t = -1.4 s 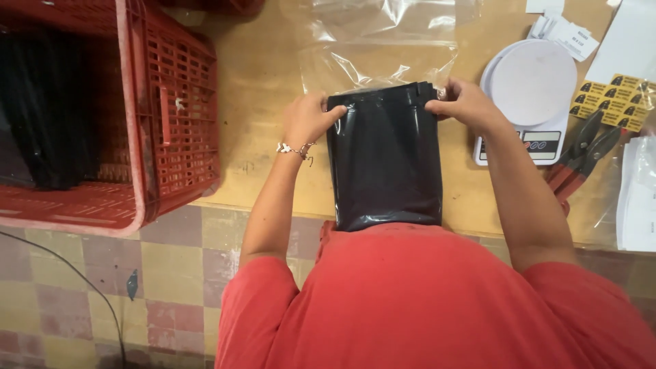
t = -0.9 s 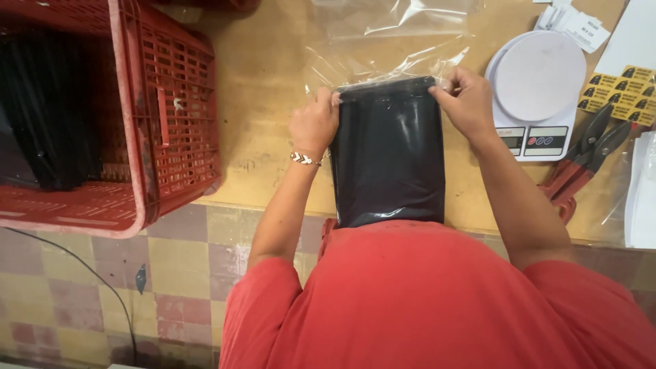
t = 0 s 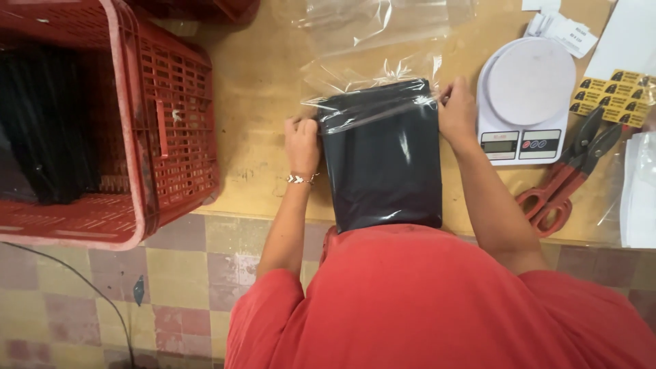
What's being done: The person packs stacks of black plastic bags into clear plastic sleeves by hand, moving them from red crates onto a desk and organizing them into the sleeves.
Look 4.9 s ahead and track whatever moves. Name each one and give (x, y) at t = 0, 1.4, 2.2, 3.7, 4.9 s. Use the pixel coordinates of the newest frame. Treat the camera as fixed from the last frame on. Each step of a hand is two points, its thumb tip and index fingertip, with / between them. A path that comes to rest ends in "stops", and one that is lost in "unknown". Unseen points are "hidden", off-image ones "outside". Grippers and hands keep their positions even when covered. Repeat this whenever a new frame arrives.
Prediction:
left hand: (311, 128)/(314, 131) (324, 109)/(334, 108) (314, 139)/(314, 128) (342, 118)/(322, 137) (315, 132)/(312, 144)
right hand: (434, 93)/(444, 96) (413, 99)/(425, 105) (429, 105)/(428, 119) (426, 87)/(442, 108) (436, 104)/(441, 105)

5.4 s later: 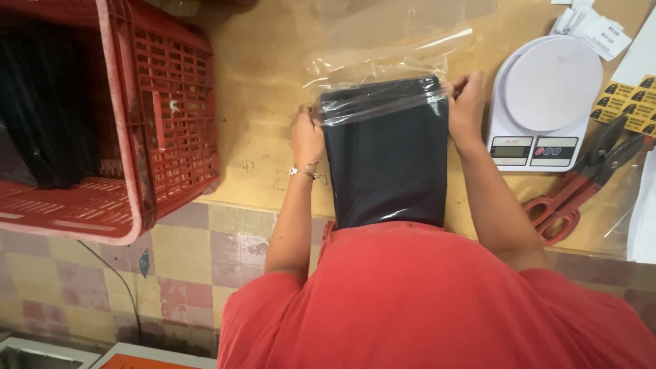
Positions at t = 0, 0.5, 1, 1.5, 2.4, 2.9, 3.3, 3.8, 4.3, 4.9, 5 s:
clear plastic sleeve: (384, 80) (384, 90) (383, 90) (388, 90) (384, 96) (385, 86) (379, 86) (379, 96) (377, 112) (381, 109) (380, 107)
left hand: (314, 120)/(317, 111) (323, 111)/(331, 106) (331, 115)/(337, 107) (338, 119)/(341, 106) (348, 128)/(354, 125) (325, 146)/(330, 139) (319, 135)/(322, 130) (345, 146)/(332, 134) (334, 165)/(334, 162) (320, 155)/(323, 151) (319, 160)/(323, 154)
right hand: (450, 86)/(459, 85) (439, 94)/(439, 87) (429, 102)/(435, 105) (419, 109)/(421, 108) (420, 125)/(413, 113) (443, 121)/(444, 122) (440, 115)/(438, 110) (422, 123)/(444, 119) (427, 141)/(439, 148) (447, 147)/(448, 144) (445, 146)/(447, 138)

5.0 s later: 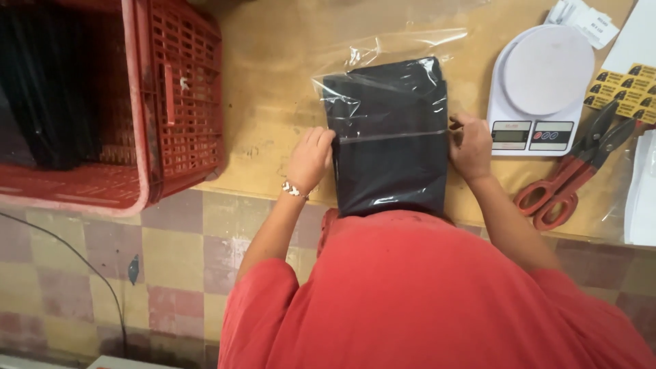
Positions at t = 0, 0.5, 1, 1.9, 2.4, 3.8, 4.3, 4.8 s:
stack of black plastic bags: (388, 138) (388, 138) (389, 140) (389, 145) (383, 151) (374, 153) (313, 129) (294, 112)
clear plastic sleeve: (388, 89) (388, 95) (387, 112) (387, 125) (382, 141) (375, 152) (314, 133) (297, 118)
left hand: (327, 142)/(332, 136) (326, 145)/(331, 141) (329, 155)/(326, 141) (366, 181)/(342, 152) (354, 225)/(339, 197) (342, 193)/(334, 181) (288, 179)/(272, 169) (304, 202)/(270, 182)
right hand: (450, 128)/(453, 119) (446, 133)/(447, 131) (451, 131)/(449, 125) (418, 178)/(430, 153) (410, 218)/(419, 196) (405, 199)/(423, 175) (362, 139)/(369, 121) (367, 181)/(372, 133)

